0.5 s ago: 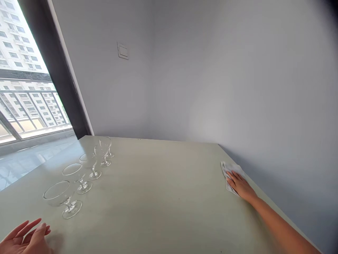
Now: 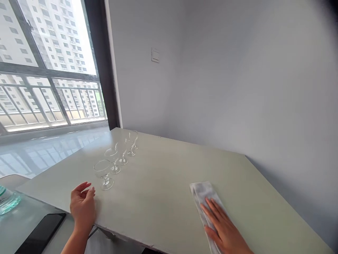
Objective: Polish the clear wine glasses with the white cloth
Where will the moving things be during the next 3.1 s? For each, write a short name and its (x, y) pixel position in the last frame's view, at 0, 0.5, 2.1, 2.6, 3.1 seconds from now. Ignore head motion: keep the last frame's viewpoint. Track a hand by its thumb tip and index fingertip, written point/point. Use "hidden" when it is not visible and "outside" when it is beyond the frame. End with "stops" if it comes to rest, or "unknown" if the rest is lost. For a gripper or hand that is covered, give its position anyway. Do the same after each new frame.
clear wine glass: (105, 174) hidden (178, 170) (179, 173) (180, 173)
white cloth: (208, 206) (167, 189) (188, 188) (188, 185) (191, 183)
right hand: (210, 227)/(204, 205) (162, 193)/(158, 189) (182, 178)/(182, 182) (183, 177)/(181, 179) (186, 174)/(182, 177)

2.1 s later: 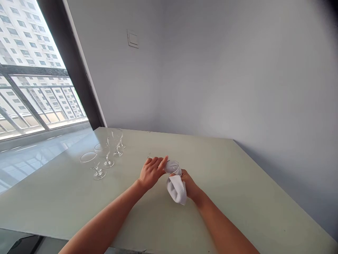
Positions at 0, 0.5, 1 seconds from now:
white cloth: (177, 187) (177, 183) (181, 180)
left hand: (164, 169)/(168, 158) (166, 172)/(167, 165) (168, 174)/(167, 169)
right hand: (172, 175)/(172, 179) (173, 173)/(172, 176) (176, 170)/(173, 173)

